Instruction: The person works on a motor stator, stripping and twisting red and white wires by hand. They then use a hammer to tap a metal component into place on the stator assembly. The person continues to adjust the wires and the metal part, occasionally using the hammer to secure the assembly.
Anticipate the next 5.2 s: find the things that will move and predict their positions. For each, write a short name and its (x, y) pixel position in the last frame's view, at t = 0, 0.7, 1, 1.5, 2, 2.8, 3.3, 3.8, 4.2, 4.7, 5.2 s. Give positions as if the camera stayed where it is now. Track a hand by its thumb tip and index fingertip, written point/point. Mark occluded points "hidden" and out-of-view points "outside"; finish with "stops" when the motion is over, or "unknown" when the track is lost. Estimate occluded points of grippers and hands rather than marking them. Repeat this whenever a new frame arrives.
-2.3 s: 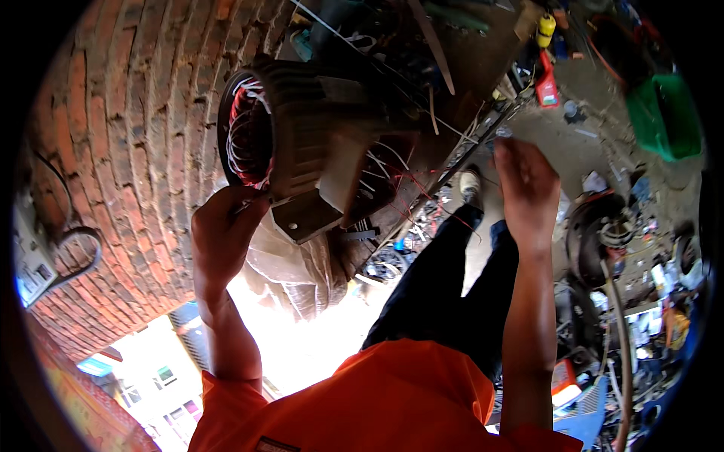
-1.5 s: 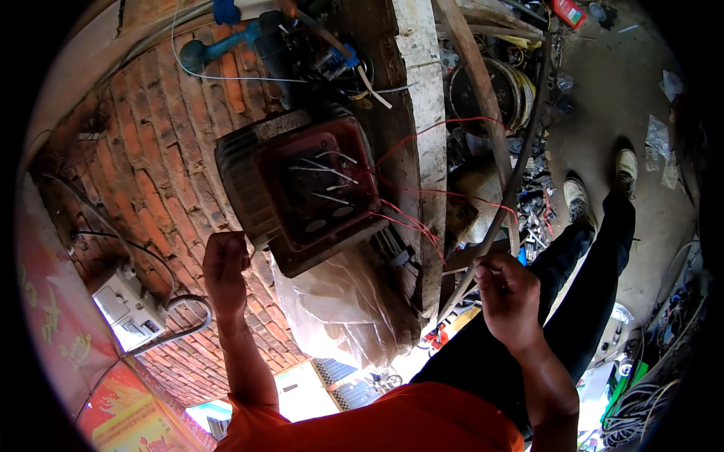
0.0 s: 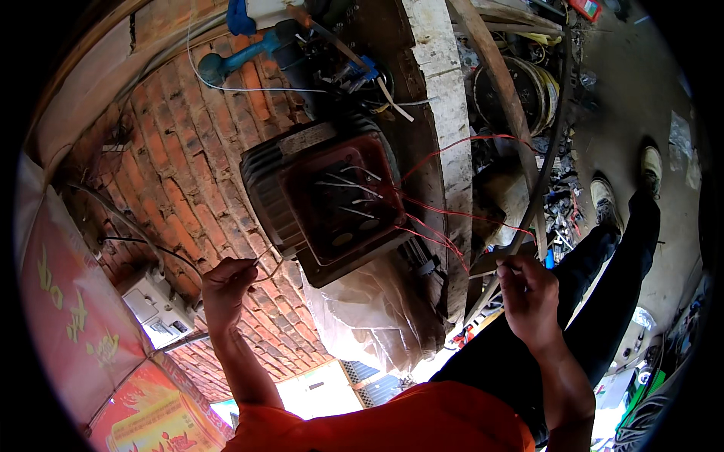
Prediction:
long knife with wooden handle: (335, 42) (335, 42) (335, 42) (335, 42) (335, 42) (299, 23) (305, 23) (514, 252) (454, 293) (422, 308) (448, 299)
white-sleeved lead wire: (267, 255) (266, 252) (265, 250) (267, 249) (268, 251) (279, 249) (283, 244) (276, 243) stops
left hand: (254, 270)/(253, 259) (255, 265)/(255, 255) (255, 262)/(255, 253) (257, 258)/(257, 249) (256, 256)/(259, 248) (270, 258)/(272, 252) (271, 254)/(272, 249) (266, 253)/(267, 246) stops
right hand: (503, 270)/(505, 265) (500, 271)/(502, 268) (501, 272)/(502, 269) (502, 271)/(503, 269) (505, 267)/(506, 265) (336, 43)/(318, 24) (327, 34)/(322, 22) (375, 224)/(370, 212) (356, 240)/(353, 227) (359, 242)/(350, 228) (358, 233)/(353, 221)

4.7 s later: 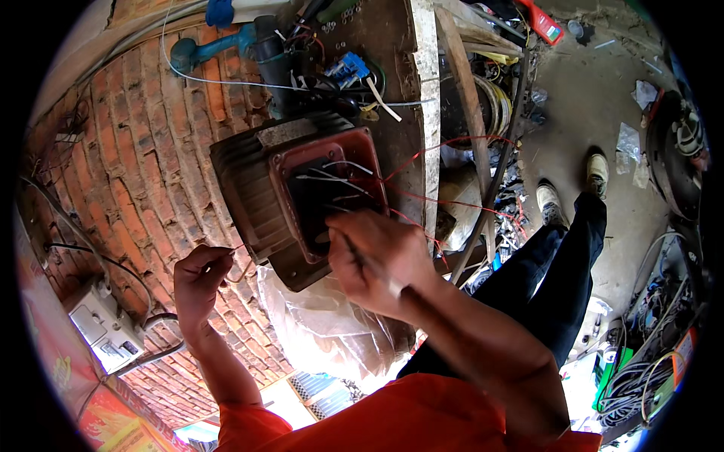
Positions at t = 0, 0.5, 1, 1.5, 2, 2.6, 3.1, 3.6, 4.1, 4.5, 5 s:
long knife with wooden handle: (413, 303) (438, 291) (448, 277) (461, 204) (466, 220) (477, 243) (466, 278) (460, 285) (460, 289) (443, 298) (429, 284)
right hand: (344, 241)/(336, 226) (345, 231)/(340, 217) (344, 231)/(342, 217) (357, 207)/(346, 200) (356, 215)/(348, 207) (367, 222)/(360, 212) (362, 239)/(358, 226) (359, 243)/(356, 229) (359, 242)/(358, 230) (349, 240)/(346, 226) (340, 238)/(336, 223)

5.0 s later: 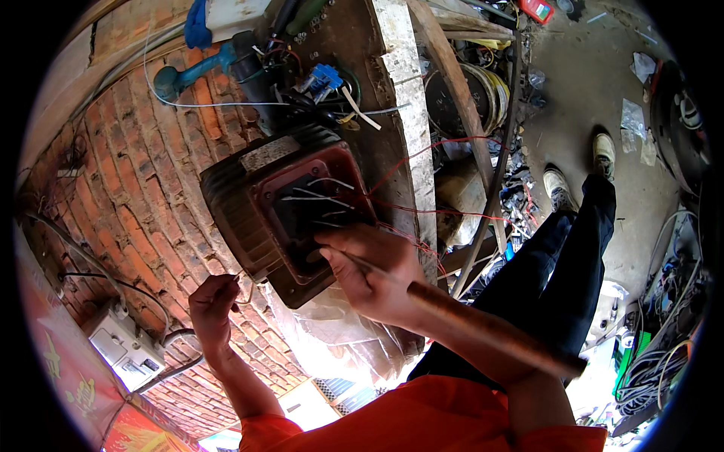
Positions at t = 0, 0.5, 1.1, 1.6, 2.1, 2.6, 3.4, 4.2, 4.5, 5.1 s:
long knife with wooden handle: (424, 294) (453, 224) (456, 224) (466, 223) (474, 24) (299, 30) (303, 39) stops
white-sleeved lead wire: (241, 275) (238, 273) (236, 271) (244, 279) (264, 252) (310, 252) (254, 274) (308, 250) (311, 247) (269, 266)
red wire leads: (423, 246) (423, 246) (423, 246) (423, 246) (423, 246) (423, 246) hidden (384, 213) (357, 212) hidden
left hand: (232, 286)/(232, 278) (229, 282)/(230, 274) (228, 282)/(228, 274) (233, 278)/(232, 267) (251, 273)/(246, 256) (264, 285)/(256, 272) (240, 286)/(243, 278) (264, 275)/(259, 261) (270, 271)/(266, 258) (263, 273)/(262, 265)
right hand: (330, 255)/(324, 241) (339, 232)/(331, 223) (348, 229)/(337, 223) (359, 226)/(347, 219) (427, 133)/(448, 151) (334, 42)/(341, 21) (344, 239)/(354, 233) (405, 213)/(409, 206) (386, 221)/(398, 210) (365, 234)/(366, 221)

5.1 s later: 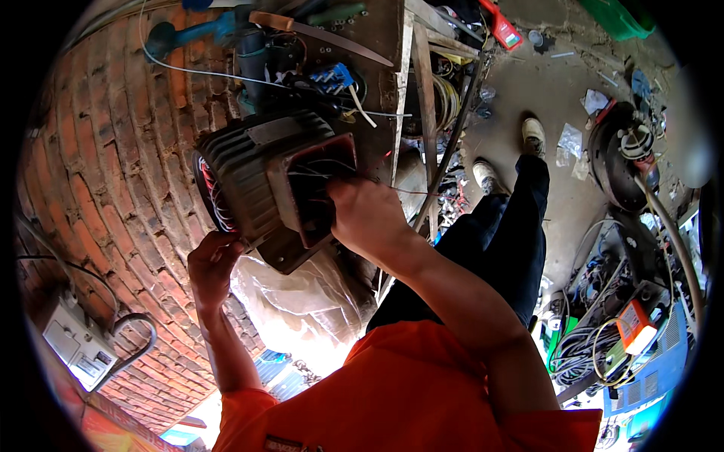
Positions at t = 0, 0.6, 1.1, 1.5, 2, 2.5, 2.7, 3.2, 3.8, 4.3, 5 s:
long knife with wooden handle: (320, 34) (320, 34) (320, 34) (320, 34) (320, 34) (320, 34) (320, 34) (320, 34) (320, 34) (320, 34) (321, 10)
white-sleeved lead wire: (240, 240) (232, 245) (241, 247) (300, 226) (375, 214) (399, 214) (400, 208) (381, 176) hidden hidden hidden
red wire leads: hidden hidden (366, 195) (374, 191) hidden hidden hidden hidden (377, 194) (383, 175) (405, 226)
left hand: (237, 246)/(237, 238) (225, 249)/(225, 243) (239, 252)/(237, 242) (269, 258)/(250, 244) (280, 260)/(257, 245) (282, 262)/(261, 243) (282, 261)/(262, 246) (318, 318)/(305, 305) (352, 207)/(351, 189) (322, 184)/(315, 171) (391, 180)/(388, 174)
right hand: (342, 210)/(343, 200) (323, 235)/(330, 232) (361, 233)/(359, 225) (363, 202)/(354, 187) (390, 199)/(392, 164) (416, 208)/(422, 156) (423, 209)/(419, 158) (401, 186)/(400, 158) (388, 195)/(401, 194) (382, 174)/(391, 167) (376, 23)/(392, 15)

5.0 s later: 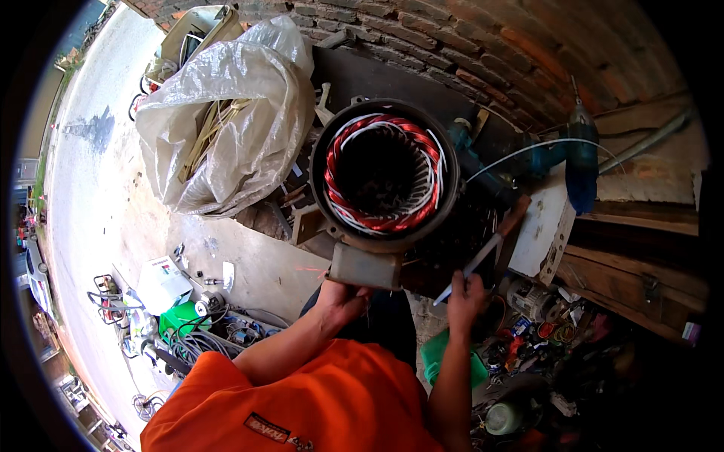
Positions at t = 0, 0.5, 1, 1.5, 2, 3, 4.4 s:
long knife with wooden handle: (486, 249) (551, 206) (394, 69) (360, 67) (374, 66) (566, 272) (510, 219)
left hand: (348, 257)/(355, 259) (353, 270)/(365, 263) (351, 262)/(360, 251) (352, 257)/(359, 245) (354, 254)/(359, 242) (316, 298)/(319, 286) (435, 314)/(435, 276)
right hand: (457, 274)/(458, 281) (472, 222)/(477, 212) (322, 149)/(330, 158) (313, 158)/(332, 167) (318, 161)/(331, 163) (494, 238)/(486, 244) (435, 233)/(433, 219)

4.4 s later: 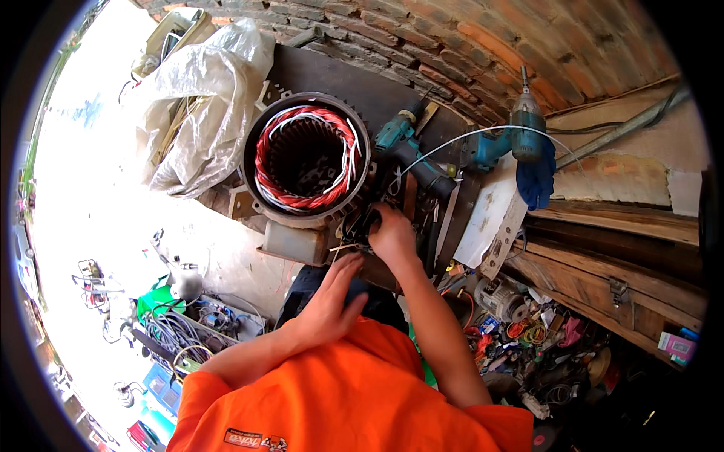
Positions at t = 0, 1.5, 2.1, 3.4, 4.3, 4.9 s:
flat wooden stick: (412, 186) (384, 215) (347, 288) (372, 219) (387, 210) (360, 219)
left hand: (362, 296)/(361, 259) (364, 262)/(357, 262) (297, 381)/(295, 376) (430, 224)/(409, 208) (434, 192)/(412, 177) (421, 228)/(403, 213)
right hand: (377, 222)/(376, 208) (412, 237)/(409, 219) (394, 278)/(379, 252) (524, 131)/(453, 222) (490, 66)/(484, 149) (488, 164)/(467, 231)

